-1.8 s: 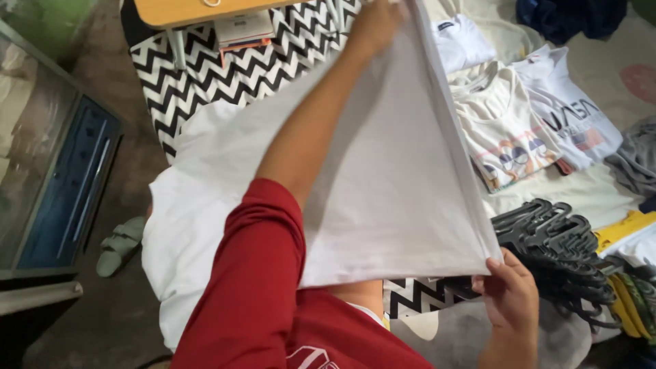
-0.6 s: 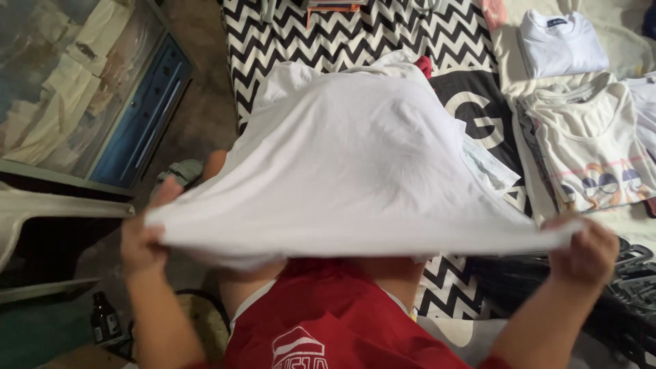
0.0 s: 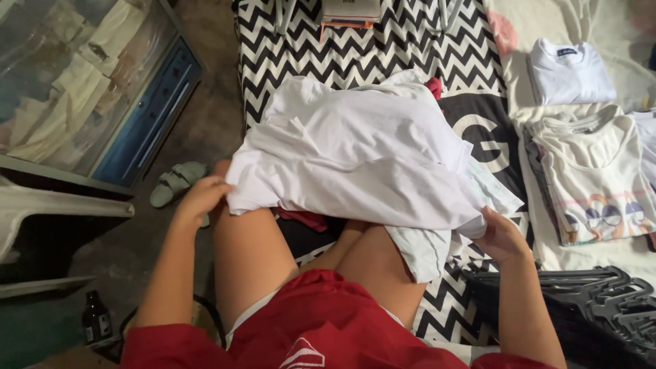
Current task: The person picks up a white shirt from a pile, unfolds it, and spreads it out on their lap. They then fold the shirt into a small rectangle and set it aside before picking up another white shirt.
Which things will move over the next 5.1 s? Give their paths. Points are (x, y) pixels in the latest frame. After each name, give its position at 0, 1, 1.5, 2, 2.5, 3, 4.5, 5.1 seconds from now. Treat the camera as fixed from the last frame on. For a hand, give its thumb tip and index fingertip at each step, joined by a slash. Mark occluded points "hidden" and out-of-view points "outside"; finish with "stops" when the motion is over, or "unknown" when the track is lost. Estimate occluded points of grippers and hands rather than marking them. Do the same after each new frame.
white t-shirt with dark neck label: (354, 164) (162, 97) (106, 165) (101, 166) (287, 141) (321, 168) (325, 211) (308, 222)
right hand: (487, 207)/(471, 207) outside (263, 8)/(272, 20) outside (454, 67)/(455, 73) (523, 109)/(522, 113) (239, 223)/(247, 201) (218, 258)/(211, 252)

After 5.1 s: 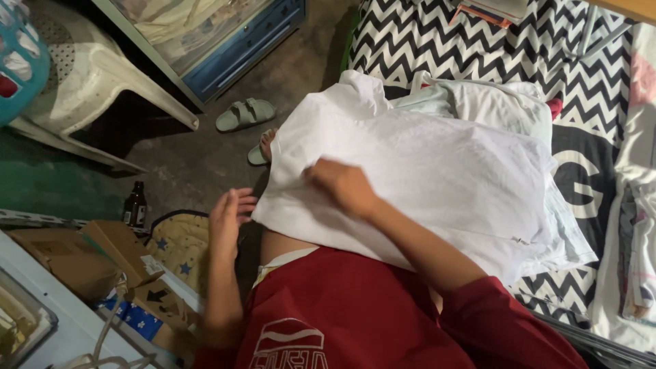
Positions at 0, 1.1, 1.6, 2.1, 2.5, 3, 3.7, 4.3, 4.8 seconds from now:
white t-shirt with dark neck label: (405, 184) (406, 176) (411, 179) (399, 189) (407, 175) (407, 190) (404, 210) (400, 209) (408, 213)
left hand: (239, 194)/(250, 191) (282, 166)/(285, 159) (244, 144)/(247, 124) (314, 94)/(298, 103) (313, 68)/(315, 60) (259, 149)/(263, 145) (288, 158)/(283, 153) (259, 145)/(262, 129) (282, 135)/(276, 134)
right hand: (313, 183)/(310, 175) (329, 230)/(319, 215) (400, 218)/(394, 187) (538, 160)/(545, 145) (562, 153)/(571, 147) (592, 227)/(601, 216) (363, 154)/(362, 145) (306, 193)/(312, 163) (353, 150)/(346, 147)

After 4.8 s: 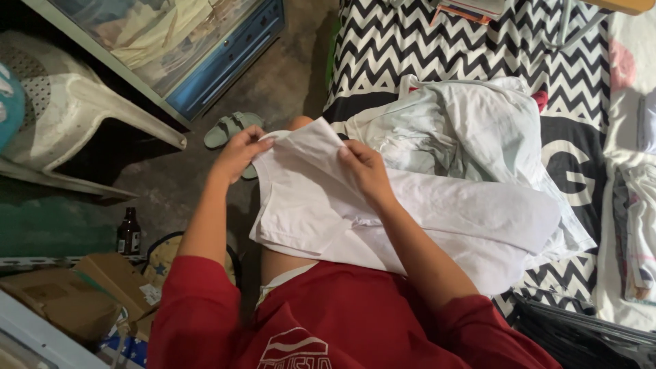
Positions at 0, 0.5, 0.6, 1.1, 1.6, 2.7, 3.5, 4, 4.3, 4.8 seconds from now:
white t-shirt with dark neck label: (400, 210) (398, 210) (397, 210) (397, 210) (402, 209) (402, 216) (415, 215) (332, 195) (316, 191) (297, 180)
left hand: (272, 145)/(265, 145) (267, 147)/(272, 142) (264, 149)/(270, 141) (285, 176)/(281, 172) (268, 158)/(267, 156) (335, 198)/(354, 172) (346, 194)/(352, 166) (289, 153)/(305, 150) (264, 175)/(277, 166) (229, 196)/(239, 169)
right hand: (338, 153)/(332, 151) (309, 200)/(304, 187) (309, 206)/(304, 194) (346, 182)/(352, 169) (349, 186)/(346, 178) (540, 229)/(528, 225) (545, 196)/(521, 169) (372, 199)/(364, 166) (381, 184)/(386, 180) (369, 146)/(368, 147)

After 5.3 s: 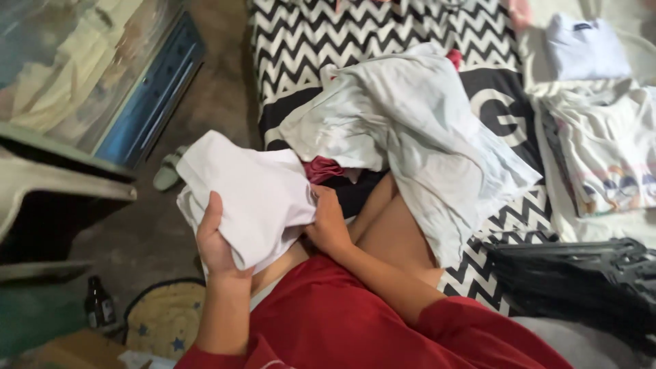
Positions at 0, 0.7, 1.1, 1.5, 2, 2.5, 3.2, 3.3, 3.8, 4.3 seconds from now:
white t-shirt with dark neck label: (251, 200) (251, 212) (255, 211) (257, 211) (250, 229) (237, 241) (248, 240) (250, 237) (268, 228) (276, 217)
left hand: (212, 197)/(236, 175) (198, 226)/(201, 216) (205, 221)/(197, 204) (213, 225)/(197, 207) (204, 240)/(190, 231) (229, 281)/(187, 257) (225, 260)/(190, 242) (247, 244)/(212, 226) (311, 251)/(279, 219) (305, 266)/(278, 214)
right hand: (294, 226)/(310, 188) (330, 216)/(339, 189) (337, 206)/(329, 186) (324, 210)/(329, 182) (287, 170)/(287, 165) (300, 244)/(300, 221) (319, 238)/(311, 228) (317, 226)/(312, 222) (322, 199)/(313, 202) (324, 202)/(321, 183)

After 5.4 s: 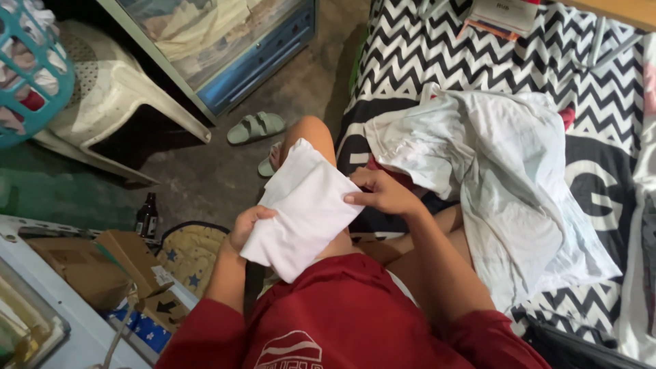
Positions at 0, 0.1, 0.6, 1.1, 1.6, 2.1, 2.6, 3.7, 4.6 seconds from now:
white t-shirt with dark neck label: (302, 212) (302, 209) (306, 188) (306, 189) (306, 190) (334, 127) (327, 182) (334, 192) (568, 264)
left hand: (266, 210)/(293, 211) (254, 200)/(287, 206) (264, 198)/(268, 187) (273, 198)/(267, 192) (276, 204)/(241, 184) (256, 149)/(298, 146) (304, 185)/(295, 159) (316, 172)/(314, 162) (573, 264)/(576, 221)
right hand: (345, 200)/(344, 197) (348, 195)/(344, 193) (350, 171)/(361, 176) (352, 169)/(359, 168) (341, 179)/(349, 173) (340, 182)/(325, 160) (346, 208)/(352, 184) (372, 192)/(377, 173) (635, 276)/(618, 262)

